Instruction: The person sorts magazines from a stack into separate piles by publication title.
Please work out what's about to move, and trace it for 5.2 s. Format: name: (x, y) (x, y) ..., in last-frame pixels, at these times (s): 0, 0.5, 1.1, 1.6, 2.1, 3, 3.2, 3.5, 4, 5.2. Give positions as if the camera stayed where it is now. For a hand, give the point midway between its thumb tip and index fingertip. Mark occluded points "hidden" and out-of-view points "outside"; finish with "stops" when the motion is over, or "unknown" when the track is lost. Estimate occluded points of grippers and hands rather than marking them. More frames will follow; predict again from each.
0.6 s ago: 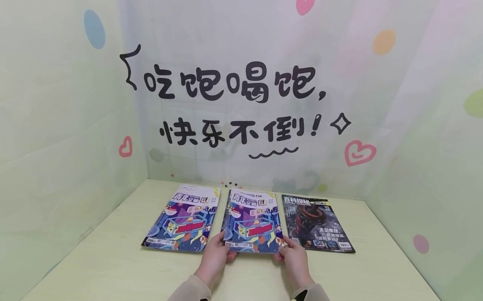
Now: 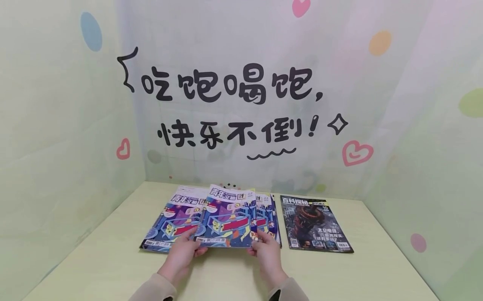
purple cartoon-cover magazine: (228, 217) (196, 220) (182, 227) (180, 229) stops
purple cartoon-cover magazine: (264, 217) (264, 217) (264, 217) (264, 217) (264, 217) (248, 217) (249, 217) (249, 216) (249, 216) (250, 230)
left hand: (190, 234) (154, 237) (137, 243) (136, 242) (164, 229) (220, 227) (218, 230) (217, 233) (216, 233) (216, 245)
right hand: (247, 236) (214, 236) (193, 245) (192, 250) (211, 240) (265, 230) (267, 233) (268, 236) (267, 235) (271, 244)

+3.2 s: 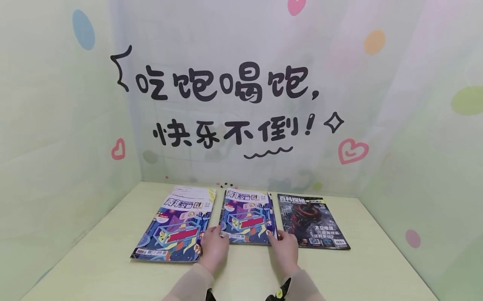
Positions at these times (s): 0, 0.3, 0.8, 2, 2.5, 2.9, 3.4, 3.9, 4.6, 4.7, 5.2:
purple cartoon-cover magazine: (247, 217) (247, 216) (247, 216) (248, 229) (249, 229) (249, 227) (237, 218) (195, 219) (176, 229) stops
left hand: (216, 229) (214, 233) (214, 232) (214, 245) (214, 242) (213, 242) (197, 235) (153, 238) (130, 247) stops
right hand: (265, 231) (265, 235) (265, 234) (268, 242) (270, 247) (270, 244) (256, 238) (217, 237) (193, 250) (192, 250) (189, 252)

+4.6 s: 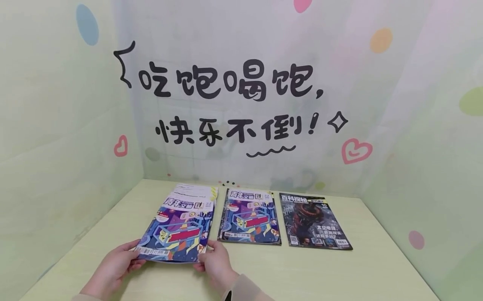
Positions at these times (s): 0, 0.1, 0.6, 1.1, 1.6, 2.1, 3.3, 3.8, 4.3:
left hand: (132, 244) (132, 244) (129, 243) (165, 229) (215, 231) (225, 231) (219, 234) stops
right hand: (196, 248) (194, 248) (191, 250) (206, 244) (241, 233) (266, 231) (268, 235) stops

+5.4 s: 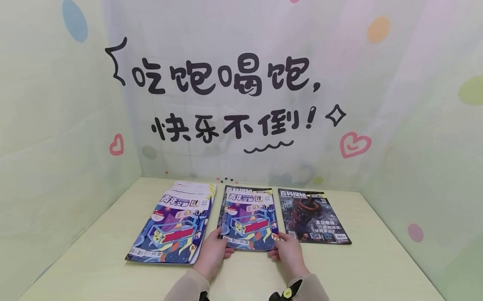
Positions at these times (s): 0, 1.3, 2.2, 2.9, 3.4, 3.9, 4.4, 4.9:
purple cartoon-cover magazine: (249, 220) (223, 214) (173, 231) (170, 235) stops
left hand: (216, 232) (183, 230) (125, 250) (121, 251) (169, 232) (221, 232) (216, 231) (212, 232)
right hand: (268, 238) (244, 235) (191, 249) (189, 256) (216, 244) (256, 230) (269, 230) (267, 233)

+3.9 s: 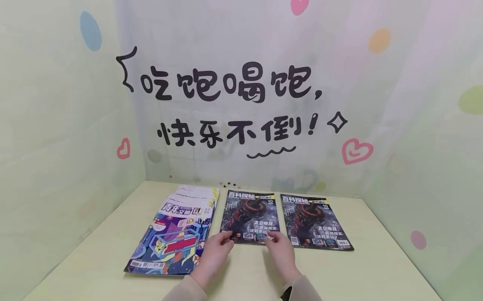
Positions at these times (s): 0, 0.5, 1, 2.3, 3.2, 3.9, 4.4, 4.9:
dark-cover science magazine: (251, 217) (252, 216) (251, 214) (252, 221) (252, 220) (256, 218) (273, 217) (302, 219)
left hand: (224, 235) (219, 234) (215, 235) (217, 235) (216, 236) (219, 233) (239, 235) (266, 236)
right hand: (258, 234) (271, 235) (269, 237) (275, 238) (276, 240) (280, 238) (301, 239) (330, 242)

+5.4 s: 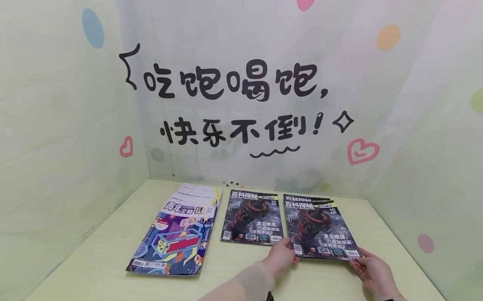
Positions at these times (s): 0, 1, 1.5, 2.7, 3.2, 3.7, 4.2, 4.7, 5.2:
left hand: (283, 244) (285, 249) (269, 238) (224, 235) (224, 237) (220, 236) (217, 236) (214, 238) (213, 237)
right hand: (348, 251) (354, 254) (338, 241) (266, 239) (267, 242) (269, 239) (270, 239) (274, 237) (277, 241)

